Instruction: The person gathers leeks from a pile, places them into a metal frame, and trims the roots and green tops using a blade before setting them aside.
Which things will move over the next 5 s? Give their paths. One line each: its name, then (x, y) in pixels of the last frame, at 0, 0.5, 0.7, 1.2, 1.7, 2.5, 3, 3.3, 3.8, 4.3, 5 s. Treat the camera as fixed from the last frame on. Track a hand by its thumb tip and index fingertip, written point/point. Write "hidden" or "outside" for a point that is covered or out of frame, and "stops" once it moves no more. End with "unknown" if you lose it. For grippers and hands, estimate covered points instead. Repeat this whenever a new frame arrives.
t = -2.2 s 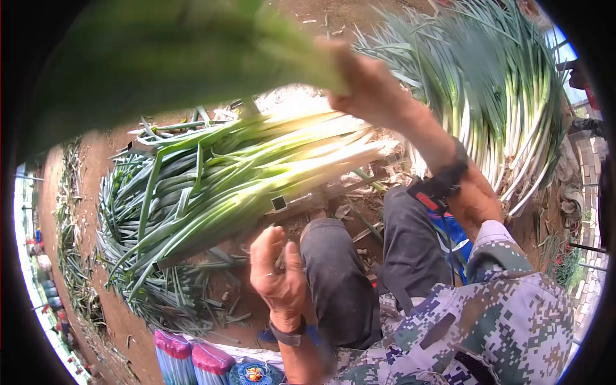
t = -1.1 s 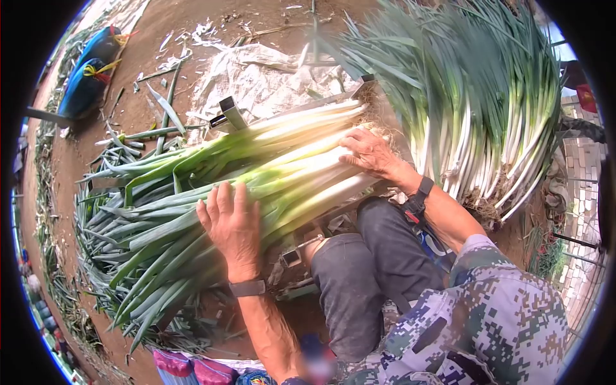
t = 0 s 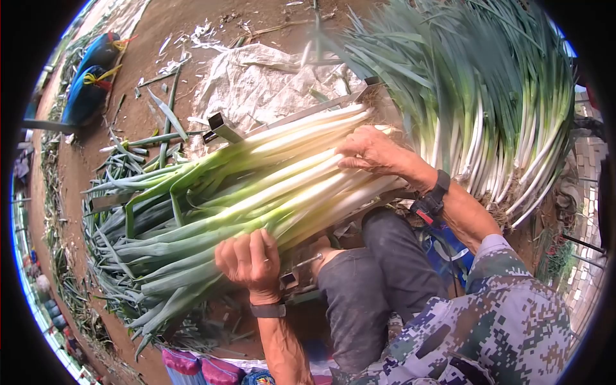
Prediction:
bunch of leeks: (279, 207) (280, 184) stops
single leek: (258, 197) (307, 190) (316, 212) (429, 270) (426, 274) (558, 240) hidden hidden hidden hidden hidden
bunch of leeks: hidden hidden hidden hidden hidden hidden hidden (451, 119) (447, 105) (458, 106) (478, 150)
left hand: (262, 230)/(259, 234) (310, 203)/(289, 177) (340, 202)/(336, 189) (413, 243)/(420, 237) (438, 262)/(445, 255) (497, 260)/(507, 251) (425, 260)/(434, 249) (406, 227)/(411, 217) (391, 214)/(396, 200) (374, 199)/(375, 199) (434, 201)/(430, 199)
right hand: (341, 165)/(341, 154) (386, 172)/(392, 147) (425, 190)/(441, 170) (521, 251)/(497, 246) (514, 271)/(520, 252) (529, 291)/(532, 293) (465, 229)/(469, 219) (446, 165)/(453, 161) (436, 145)/(456, 141) (451, 148)/(454, 145) (459, 223)/(463, 210)

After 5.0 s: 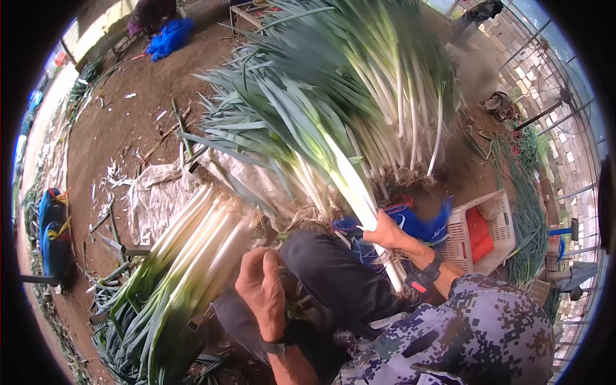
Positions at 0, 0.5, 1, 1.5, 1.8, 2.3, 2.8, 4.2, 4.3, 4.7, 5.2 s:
bunch of leeks: (329, 149) (384, 250) (402, 325) (133, 361) (123, 308) (136, 273) (143, 277) (148, 275) (148, 276) (137, 292) (126, 292)
single leek: hidden hidden hidden hidden hidden hidden hidden hidden (166, 282) (154, 277) (113, 264)
left hand: (272, 255)/(270, 254) (385, 251)/(381, 241) (384, 306)/(386, 264) outside/(100, 373) (121, 365)/(114, 342) (152, 288)/(135, 277) (168, 298)/(163, 288) (168, 289)/(161, 285) (167, 290)/(160, 285) (166, 298)/(161, 295) (145, 270)/(130, 262)
right hand: (364, 234)/(369, 213) (433, 329)/(419, 306) (452, 347)/(456, 319) (222, 254)/(188, 236) (173, 251)/(153, 247) (176, 238)/(170, 229) (185, 261)/(183, 245) (194, 239)/(190, 225) (191, 240)/(188, 228) (175, 246)/(174, 227) (141, 216)/(135, 200)

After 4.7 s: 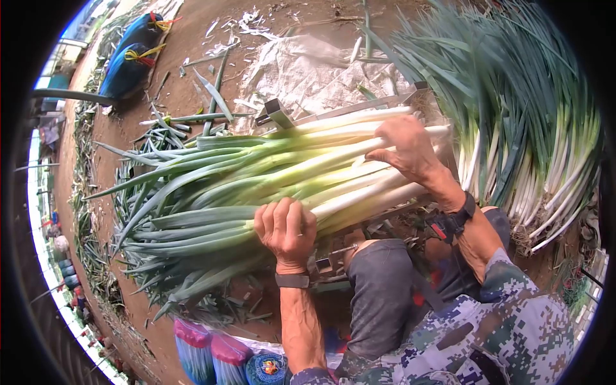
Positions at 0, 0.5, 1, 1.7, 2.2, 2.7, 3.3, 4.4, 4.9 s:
bunch of leeks: (289, 191) (276, 189) stops
single leek: (298, 170) (268, 122) (257, 146) (265, 142) (276, 157) (266, 145) (247, 157) (262, 161) (262, 149)
left hand: (300, 208)/(299, 203) (284, 152)/(266, 128) (285, 174)/(268, 161) (273, 173)/(253, 155) (242, 180)/(232, 162) (246, 144)/(237, 141) (196, 156)/(191, 162) (234, 196)/(208, 176) (241, 166)/(212, 153)
right hand: (368, 157)/(381, 134) (407, 103)/(429, 82) (343, 131)/(354, 110) (360, 114)/(366, 101) (369, 109)/(382, 116) (352, 105)/(368, 111) (361, 106)/(368, 112) (364, 108)/(371, 116) (359, 104)/(373, 116)

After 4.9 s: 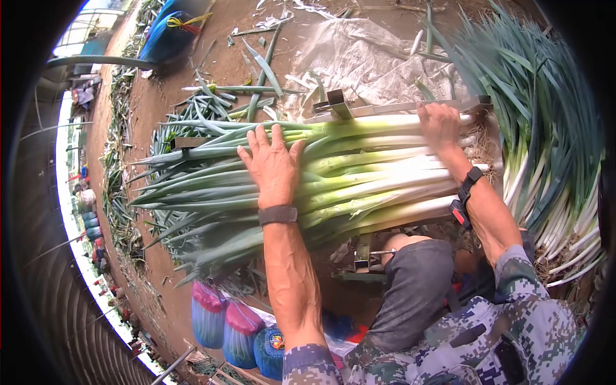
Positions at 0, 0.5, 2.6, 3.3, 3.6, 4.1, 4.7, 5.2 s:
left hand: (301, 142)/(273, 125) (273, 118)/(258, 114) (347, 198)/(351, 188) (353, 195)/(358, 187) (353, 197)/(360, 186) (353, 199)/(355, 193) (336, 186)/(327, 169) (330, 183)/(328, 164)
right hand: (417, 103)/(427, 116) (420, 104)/(426, 89) outside (526, 169)/(502, 170) (479, 170)/(471, 172) (454, 179)/(451, 166) (461, 168)/(466, 166) (429, 171)/(434, 140)

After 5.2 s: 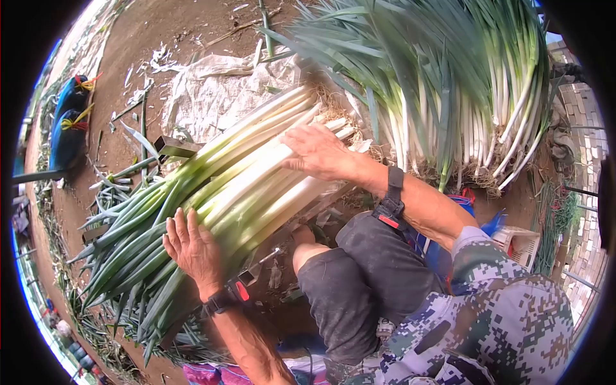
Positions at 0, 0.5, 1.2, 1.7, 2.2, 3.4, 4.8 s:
single leek: (445, 175) (445, 175) (439, 182) (463, 183) (493, 138) (194, 184) (182, 206)
left hand: (196, 227)/(188, 210) (193, 228)/(185, 210) (187, 227)/(173, 210) (188, 227)/(180, 210) (196, 222)/(188, 210) (201, 221)/(190, 216) (132, 237)/(122, 238)
right hand: (283, 168)/(282, 136) (286, 175)/(283, 138) (433, 190)/(440, 189) (457, 196)/(454, 192) (472, 165)/(459, 114) (215, 182)/(206, 169) (217, 185)/(215, 169)

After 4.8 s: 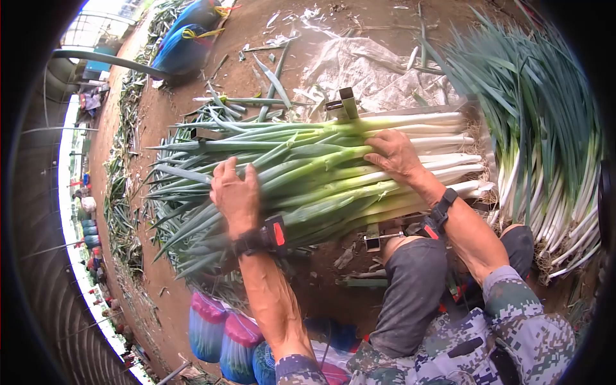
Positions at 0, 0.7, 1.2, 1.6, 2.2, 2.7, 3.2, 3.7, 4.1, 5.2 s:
bunch of leeks: hidden hidden hidden hidden (601, 188) (601, 188) (599, 197) (602, 198) (598, 223) (545, 254)
left hand: (249, 165)/(232, 160) (284, 153)/(273, 156) (279, 157)/(272, 151) (268, 183)/(260, 170) (551, 250)/(548, 247) (548, 256)/(549, 254) (546, 258)/(552, 257) (550, 256)/(554, 252) (591, 247)/(580, 238) (520, 304)/(520, 295)
right hand: (366, 158)/(368, 143) (365, 160)/(368, 148) (361, 160)/(371, 151) (367, 161)/(372, 148) (550, 176)/(553, 167) (590, 218)/(596, 233) (586, 222)/(592, 227) (592, 228)/(588, 220) (583, 268)/(578, 250) (534, 284)/(524, 278)

